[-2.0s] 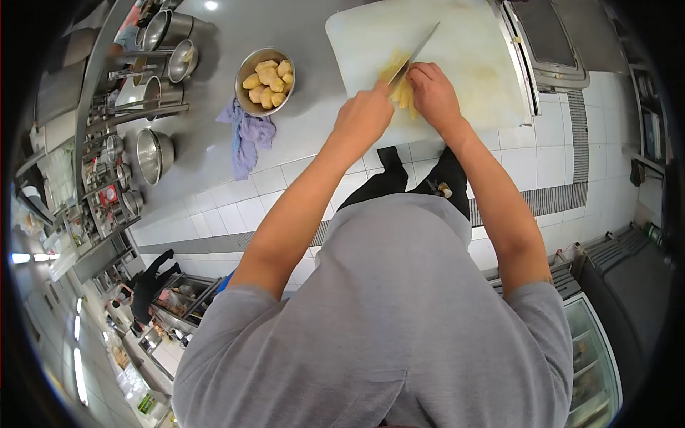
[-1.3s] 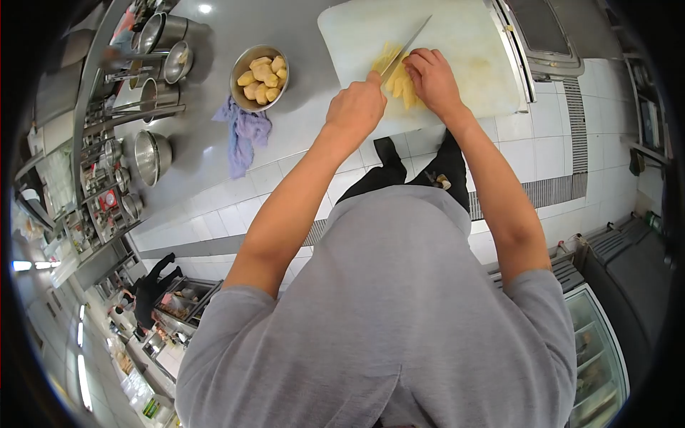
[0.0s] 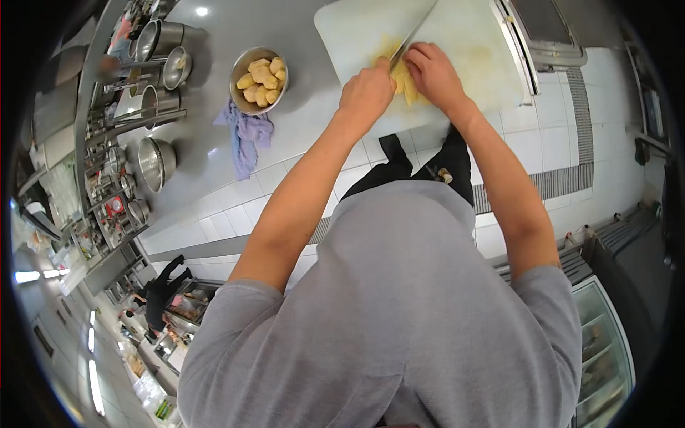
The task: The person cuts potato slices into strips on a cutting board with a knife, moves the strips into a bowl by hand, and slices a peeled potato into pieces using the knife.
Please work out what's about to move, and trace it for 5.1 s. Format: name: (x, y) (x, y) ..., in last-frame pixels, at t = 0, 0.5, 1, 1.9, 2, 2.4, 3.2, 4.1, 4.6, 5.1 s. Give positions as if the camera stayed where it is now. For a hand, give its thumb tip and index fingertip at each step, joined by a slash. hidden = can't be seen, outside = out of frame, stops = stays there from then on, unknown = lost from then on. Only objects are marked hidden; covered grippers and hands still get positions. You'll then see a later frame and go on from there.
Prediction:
kitchen knife: (405, 46) (407, 45) (405, 47) (406, 50) (410, 43) (410, 48) (404, 57) (401, 67) (404, 66) (408, 63)
left hand: (388, 74)/(380, 69) (392, 69)/(383, 67) (389, 79)/(381, 73) (387, 89)/(379, 84) (395, 71)/(385, 67) (391, 82)/(382, 78) (383, 100)/(374, 97) (377, 116)/(369, 110) (384, 109)/(376, 105) (387, 108)/(379, 101)
right hand: (396, 54)/(392, 48) (398, 56)/(395, 50) (396, 57)/(394, 52) (401, 53)/(399, 49) (398, 55)/(397, 51) (400, 53)/(399, 50) (402, 56)/(400, 51) (402, 63)/(399, 57) stops

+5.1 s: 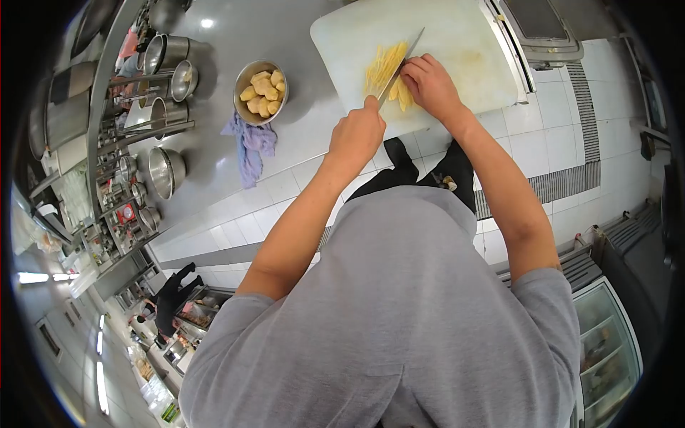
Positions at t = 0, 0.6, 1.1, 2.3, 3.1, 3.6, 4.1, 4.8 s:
kitchen knife: (397, 70) (403, 63) (406, 59) (400, 72) (407, 64) (405, 74) (411, 64) (410, 67)
stack of potato slices: (402, 90) (403, 92) (403, 93) (405, 94) (405, 97) (405, 100) (407, 99) (416, 97)
left hand: (379, 114)/(372, 108) (389, 99)/(382, 94) (391, 94)/(383, 91) (389, 110)/(379, 106) (399, 93)/(390, 87) (399, 104)/(388, 98) (404, 91)/(391, 87) (406, 91)/(397, 91)
right hand: (393, 69)/(392, 65) (396, 70)/(392, 66) (398, 70)/(394, 66) (395, 81)/(390, 75) (392, 82)/(389, 77) (394, 82)/(391, 78) (393, 81)/(392, 78) (410, 70)/(403, 63)

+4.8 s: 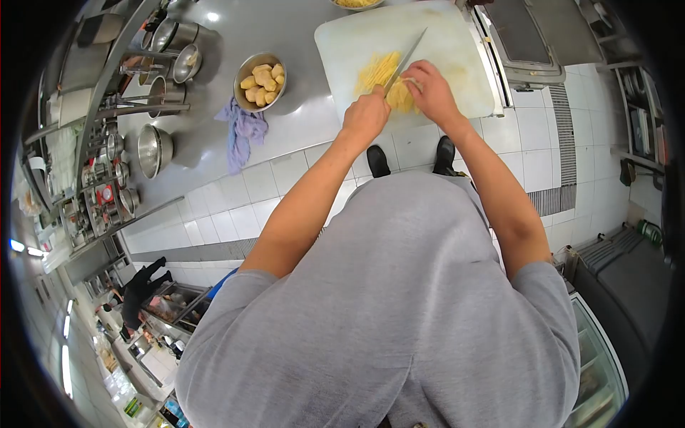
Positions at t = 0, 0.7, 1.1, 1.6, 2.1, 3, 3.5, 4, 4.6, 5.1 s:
kitchen knife: (399, 68) (393, 84) (404, 65) (405, 65) (401, 73) (399, 79) (400, 79) (400, 79) (407, 67) (409, 64)
left hand: (393, 88)/(385, 88) (373, 123)/(364, 119) (394, 85)/(384, 83) (395, 87)/(386, 84) (388, 100)/(381, 98) (385, 107)/(378, 103) (384, 107)/(377, 105) (385, 111)/(377, 108) (395, 91)/(387, 88) (397, 87)/(388, 85)

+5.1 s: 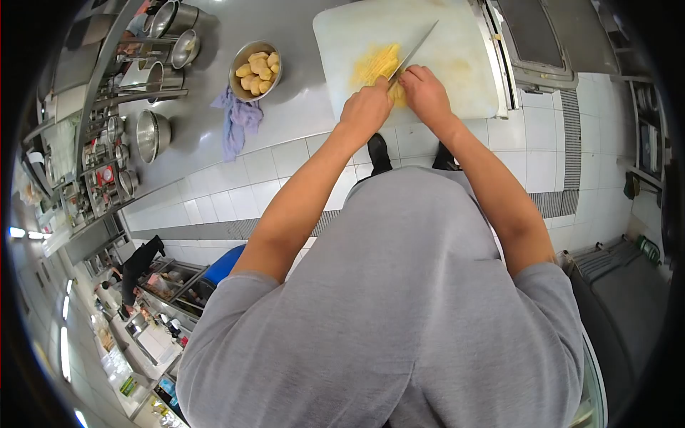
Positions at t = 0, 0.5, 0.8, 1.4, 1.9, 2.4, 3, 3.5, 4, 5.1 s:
kitchen knife: (406, 60) (407, 60) (405, 66) (407, 65) (408, 64) (397, 81) (410, 65) (414, 60) (412, 66) (407, 74)
left hand: (391, 84)/(382, 81) (392, 85)/(384, 80) (390, 94)/(381, 91) (390, 92)/(382, 88) (392, 92)/(385, 90) (375, 119)/(368, 115) (394, 89)/(387, 83) (401, 84)/(392, 80) (399, 89)/(391, 85) (392, 105)/(383, 101)
right hand: (393, 73)/(392, 69) (395, 74)/(392, 69) (395, 73)/(394, 70) (396, 75)/(394, 69) (411, 60)/(409, 54) (396, 79)/(394, 75) stops

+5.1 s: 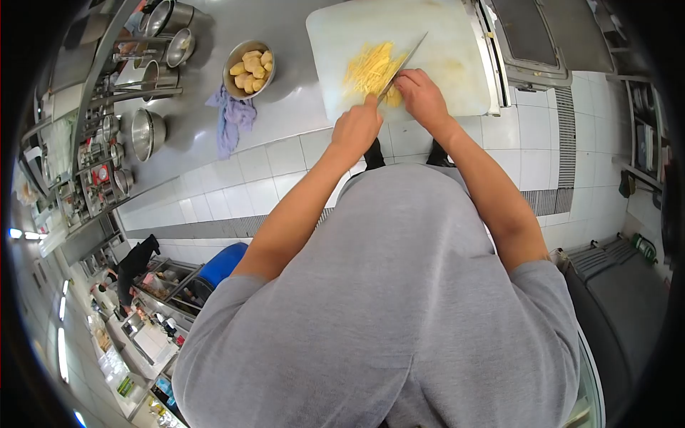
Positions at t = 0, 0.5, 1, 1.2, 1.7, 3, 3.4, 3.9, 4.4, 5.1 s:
kitchen knife: (397, 72) (406, 60) (410, 59) (401, 75) (406, 67) (405, 74) (408, 68) (402, 79) (404, 74) (405, 83)
left hand: (382, 102)/(374, 98) (393, 83)/(384, 79) (399, 76)/(392, 72) (386, 104)/(379, 102) (396, 91)/(387, 88) (388, 107)/(380, 104) (398, 97)/(386, 92) (391, 107)/(381, 103) (396, 100)/(385, 96) (384, 124)/(379, 115)
right hand: (389, 79)/(386, 74) (392, 79)/(388, 74) (395, 79)/(389, 73) (396, 80)/(392, 75) (395, 83)/(387, 76) (399, 82)/(395, 77) (403, 84)/(394, 77) (397, 82)/(394, 77) (396, 81)/(393, 76) (396, 88)/(396, 85)

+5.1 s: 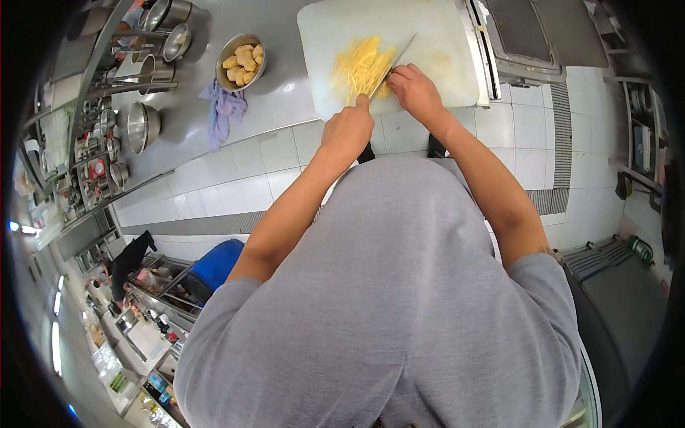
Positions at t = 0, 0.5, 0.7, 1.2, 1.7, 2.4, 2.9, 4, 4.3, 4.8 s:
kitchen knife: (389, 72) (393, 66) (399, 59) (401, 54) (400, 55) (399, 60) (400, 60) (397, 69) (401, 63) (398, 69)
left hand: (367, 112)/(362, 104) (377, 98)/(368, 93) (387, 85)/(377, 81) (388, 79)/(379, 76) (388, 81)/(379, 75) (389, 85)/(379, 80) (393, 81)/(383, 75) (380, 106)/(371, 102) (392, 91)/(383, 85) (387, 96)/(376, 94)
right hand: (380, 77)/(380, 74) (384, 76)/(382, 72) (387, 76)/(383, 72) (387, 78)/(383, 74) (384, 75)/(381, 71) (385, 75)/(385, 72) (391, 73)/(388, 68) (396, 81)/(387, 74) stops

